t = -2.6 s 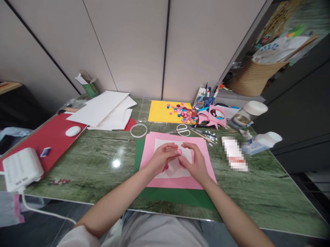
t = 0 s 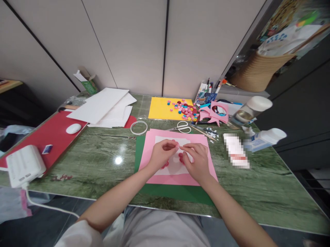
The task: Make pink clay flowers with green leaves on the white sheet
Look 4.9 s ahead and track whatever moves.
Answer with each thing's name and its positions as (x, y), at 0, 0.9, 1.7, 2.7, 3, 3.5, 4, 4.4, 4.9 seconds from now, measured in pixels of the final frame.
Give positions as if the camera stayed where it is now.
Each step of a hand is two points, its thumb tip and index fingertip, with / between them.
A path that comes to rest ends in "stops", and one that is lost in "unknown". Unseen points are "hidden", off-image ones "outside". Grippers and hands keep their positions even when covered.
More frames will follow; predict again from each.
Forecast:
left hand: (179, 148)/(179, 146) (179, 150)/(178, 145) (177, 149)/(176, 138) (175, 148)/(175, 136) (177, 146)/(176, 141) (176, 146)/(177, 139) (177, 147)/(177, 137) (181, 152)/(180, 144) (179, 147)/(182, 148)
right hand: (185, 153)/(180, 148) (188, 150)/(184, 143) (186, 150)/(182, 146) (185, 151)/(181, 148) stops

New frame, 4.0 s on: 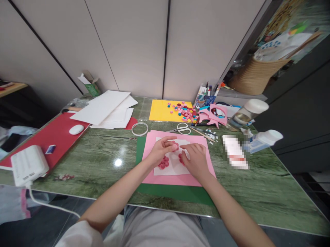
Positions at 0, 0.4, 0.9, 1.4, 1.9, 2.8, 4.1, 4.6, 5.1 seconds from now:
left hand: (176, 147)/(176, 138) (180, 152)/(180, 145) (178, 147)/(181, 149) stops

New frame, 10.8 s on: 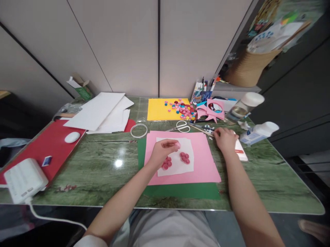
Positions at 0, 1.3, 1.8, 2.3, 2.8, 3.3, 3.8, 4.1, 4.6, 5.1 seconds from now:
small round pink petal piece: (178, 145) (184, 150) (183, 149) (184, 148) (178, 156) stops
left hand: (179, 148)/(178, 142) (183, 151)/(184, 153) (182, 150)/(182, 153) (179, 149)/(183, 152) (176, 150)/(175, 152) (178, 155)/(175, 157) (177, 154)/(176, 156) (177, 154)/(175, 157) (179, 156)/(176, 158) (179, 157)/(176, 159)
right hand: (214, 133)/(216, 133) (187, 151)/(185, 148) (185, 153)/(184, 147) (186, 151)/(186, 147) (179, 158)/(180, 157) (180, 158)/(181, 157) (180, 158)/(181, 157) (183, 153)/(184, 151) (186, 150)/(186, 148) (186, 151)/(185, 149)

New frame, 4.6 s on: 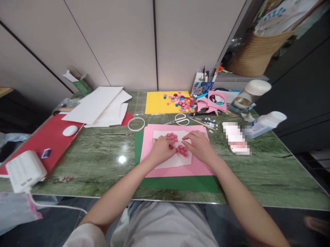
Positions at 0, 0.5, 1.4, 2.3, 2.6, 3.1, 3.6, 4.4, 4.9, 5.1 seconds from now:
white tape roll: (136, 124) (136, 124) (136, 124) (136, 124) (136, 124) (136, 124) (136, 124) (136, 124) (136, 123) (148, 117)
left hand: (176, 148)/(173, 150) (176, 149)/(173, 151) (176, 149)/(174, 151) (178, 149)/(173, 148) (178, 149)/(172, 147) (179, 150)/(172, 147) (178, 145)/(170, 144) (142, 128)/(139, 124) (140, 127)/(140, 127) (151, 124)/(151, 123)
right hand: (183, 142)/(183, 141) (183, 143)/(182, 142) (180, 148)/(181, 147) (189, 134)/(188, 134) (189, 136)/(188, 135) (186, 137)/(185, 137) (187, 137)/(186, 136) (182, 150)/(185, 145) (185, 154)/(187, 147) (185, 153)/(187, 147)

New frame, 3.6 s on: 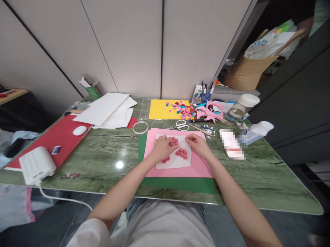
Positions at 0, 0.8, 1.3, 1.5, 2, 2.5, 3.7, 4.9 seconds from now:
white tape roll: (140, 128) (140, 128) (141, 126) (153, 121) (173, 137) stops
left hand: (179, 147)/(171, 147) (146, 131)/(144, 127) (145, 130)/(145, 130) (156, 127)/(156, 127) (180, 145)/(178, 147) (179, 147)/(178, 147) (178, 145)/(178, 145) (177, 148)/(176, 147)
right hand: (187, 140)/(186, 140) (183, 152)/(186, 148) (185, 156)/(187, 150) (185, 155)/(187, 149) (185, 142)/(182, 136) (184, 143)/(184, 142) (184, 143)/(182, 139) (184, 145)/(183, 145)

